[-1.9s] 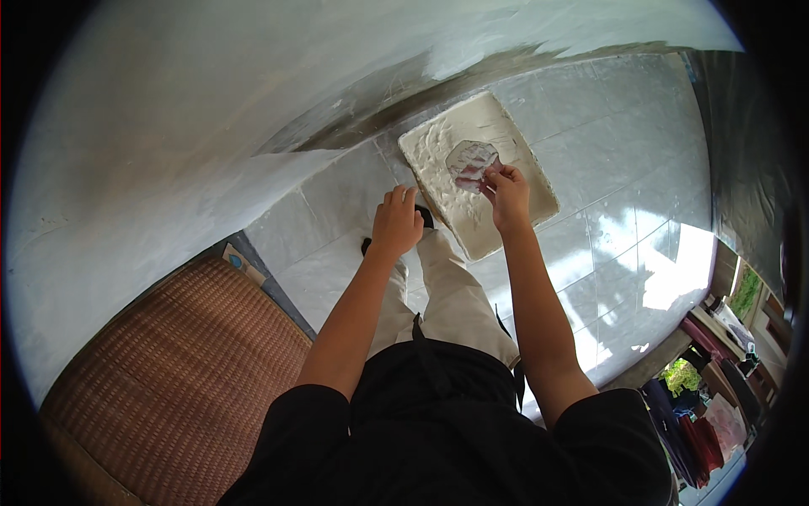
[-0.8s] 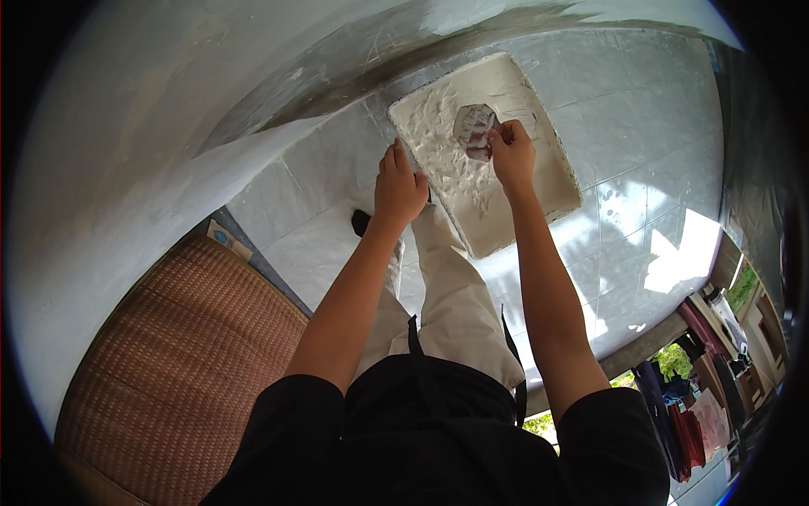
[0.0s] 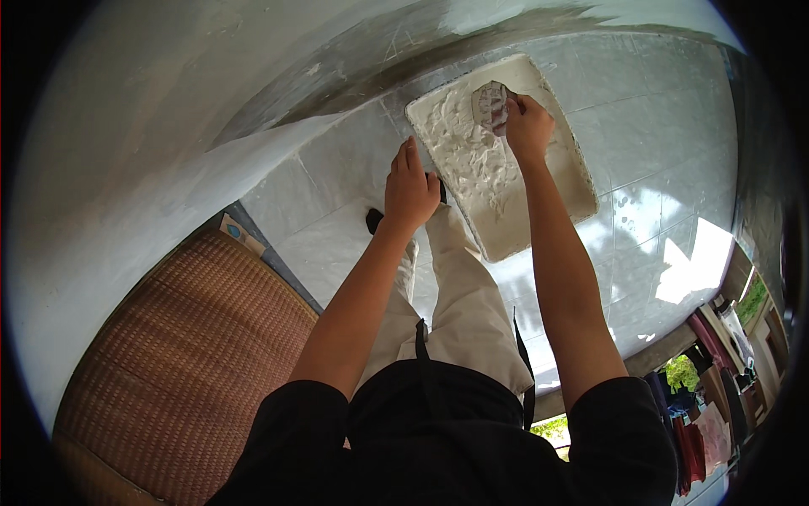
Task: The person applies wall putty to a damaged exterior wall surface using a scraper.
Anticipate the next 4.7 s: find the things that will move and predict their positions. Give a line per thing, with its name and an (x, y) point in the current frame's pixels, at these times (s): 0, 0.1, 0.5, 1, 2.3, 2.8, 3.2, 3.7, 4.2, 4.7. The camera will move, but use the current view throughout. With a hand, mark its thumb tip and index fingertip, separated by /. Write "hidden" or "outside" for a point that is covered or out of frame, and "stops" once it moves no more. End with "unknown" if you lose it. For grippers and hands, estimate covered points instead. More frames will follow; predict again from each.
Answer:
putty-coated red plastic scraper: (492, 108) (491, 107) (490, 106) (492, 109) (499, 34) hidden hidden hidden hidden hidden
left hand: (430, 175)/(409, 138) (429, 176)/(407, 140) (426, 181)/(404, 145) (426, 183)/(404, 147) (381, 157)/(344, 95) unknown
right hand: (509, 101)/(512, 102) (508, 99)/(511, 101) (507, 95)/(511, 96) (508, 103)/(513, 104) (557, 73)/(552, 59) unknown

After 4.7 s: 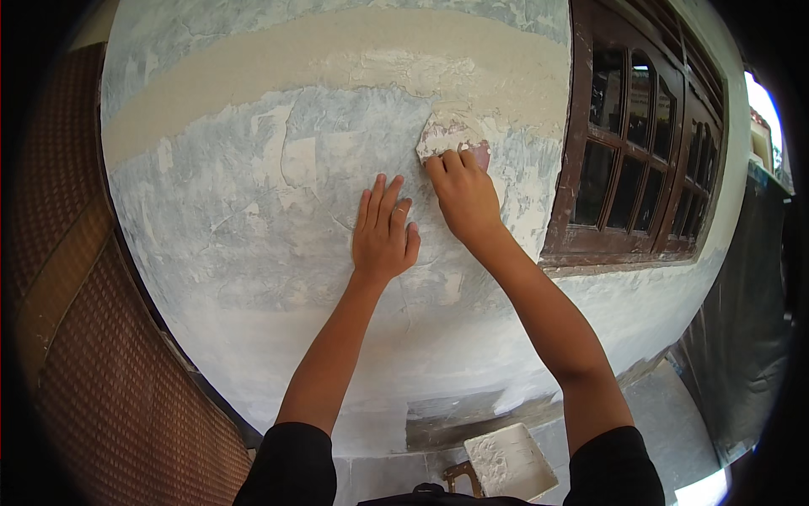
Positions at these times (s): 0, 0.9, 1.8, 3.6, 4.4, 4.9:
putty-coated red plastic scraper: (453, 140) (491, 100) (491, 87) (453, 71) (453, 54) (458, 65)
right hand: (440, 180)/(437, 172) (514, 80)/(501, 77) (512, 65)/(497, 53) (459, 44)/(442, 40) (464, 28)/(444, 22) (459, 38)/(441, 33)

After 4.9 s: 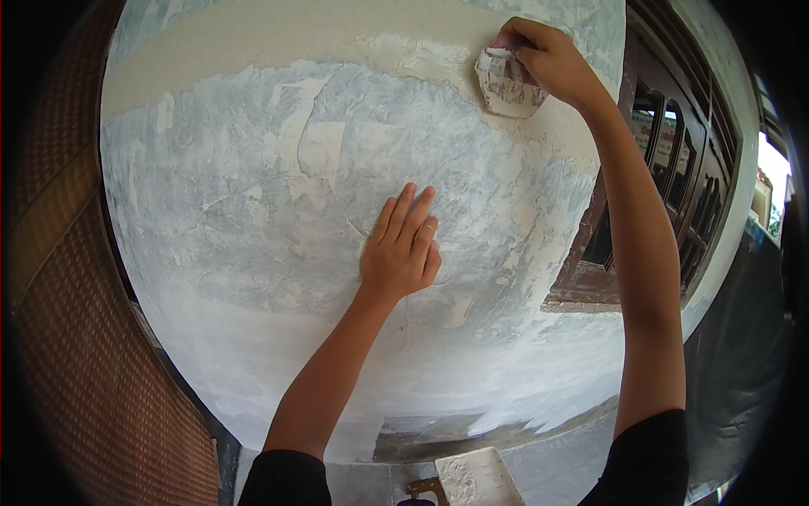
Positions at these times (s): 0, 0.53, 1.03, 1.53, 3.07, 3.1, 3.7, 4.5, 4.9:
putty-coated red plastic scraper: (511, 80) (497, 65) (509, 70) (500, 79) (497, 65) (500, 60) (543, 88) (553, 124) (545, 117)
right hand: (520, 53)/(500, 42) (511, 39)/(492, 28) (518, 41)/(498, 34) (507, 45)/(488, 41) (509, 32)/(488, 25) (512, 30)/(491, 22) (563, 67)/(546, 53) (579, 112)/(566, 98) (568, 102)/(554, 87)

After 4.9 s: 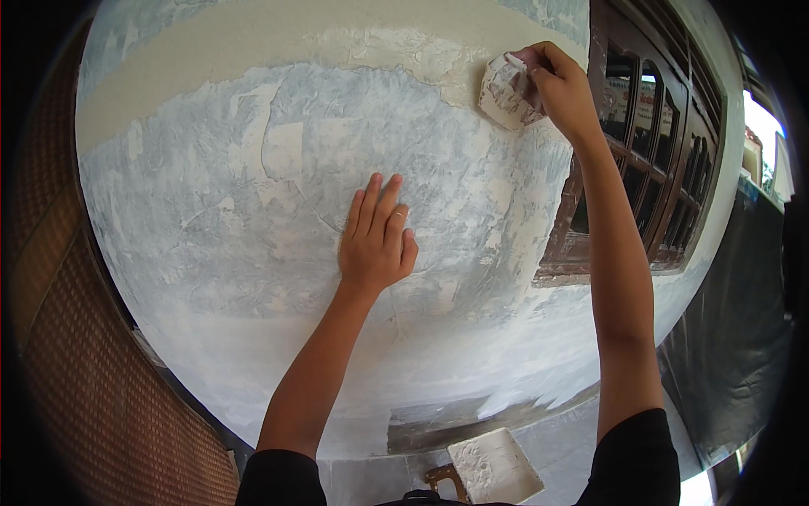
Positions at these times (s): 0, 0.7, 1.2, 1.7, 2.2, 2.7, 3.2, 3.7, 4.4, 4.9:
putty-coated red plastic scraper: (512, 89) (504, 82) (503, 60) (493, 91) (507, 92) (553, 124) (563, 220) (543, 358) (499, 456) (490, 463)
right hand: (533, 70)/(518, 57) (523, 60)/(507, 48) (523, 38)/(505, 27) (520, 69)/(507, 61) (535, 71)/(523, 61) (580, 117)/(573, 110) (591, 225)/(588, 219) (563, 354)/(561, 352) (508, 457)/(509, 456) (500, 463)/(500, 463)

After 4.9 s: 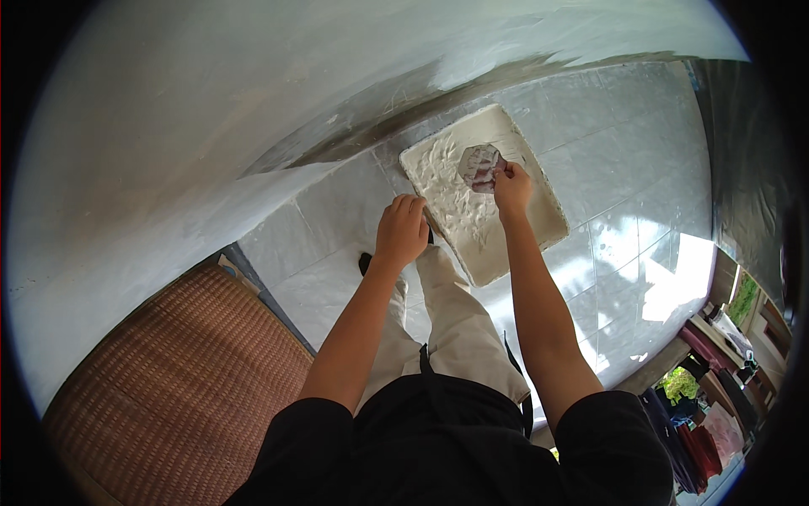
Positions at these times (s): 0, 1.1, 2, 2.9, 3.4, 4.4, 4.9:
putty-coated red plastic scraper: (482, 168) (471, 151) (487, 168) hidden hidden hidden hidden
right hand: (497, 169)/(497, 168) (481, 137)/(482, 139) (506, 173)/(504, 170) unknown

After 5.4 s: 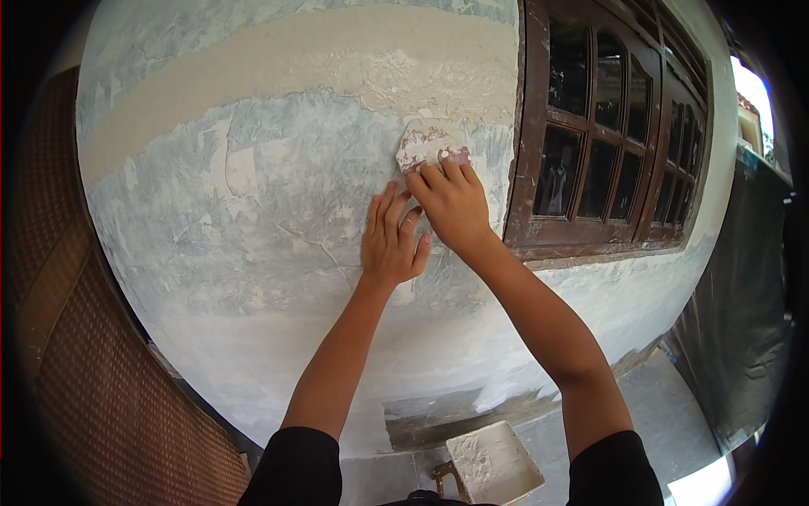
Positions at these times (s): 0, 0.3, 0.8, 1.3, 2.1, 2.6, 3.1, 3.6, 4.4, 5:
putty-coated red plastic scraper: (431, 148) (456, 153) (442, 146) (456, 164) (522, 108) (503, 113) (529, 110) (511, 118) (526, 106) (529, 107)
left hand: (425, 232)/(418, 205) (420, 234)/(411, 209) (417, 246)/(410, 223) (417, 243)/(410, 223) (419, 247)/(413, 229) (417, 247)/(412, 231) unknown
right hand: (422, 193)/(417, 182) (471, 173)/(482, 171) (457, 161)/(463, 161) (473, 176)/(481, 180) (538, 98)/(534, 84) (525, 100)/(521, 86) (546, 102)/(541, 87) (535, 107)/(532, 94) (545, 94)/(541, 84) (548, 98)/(545, 86)

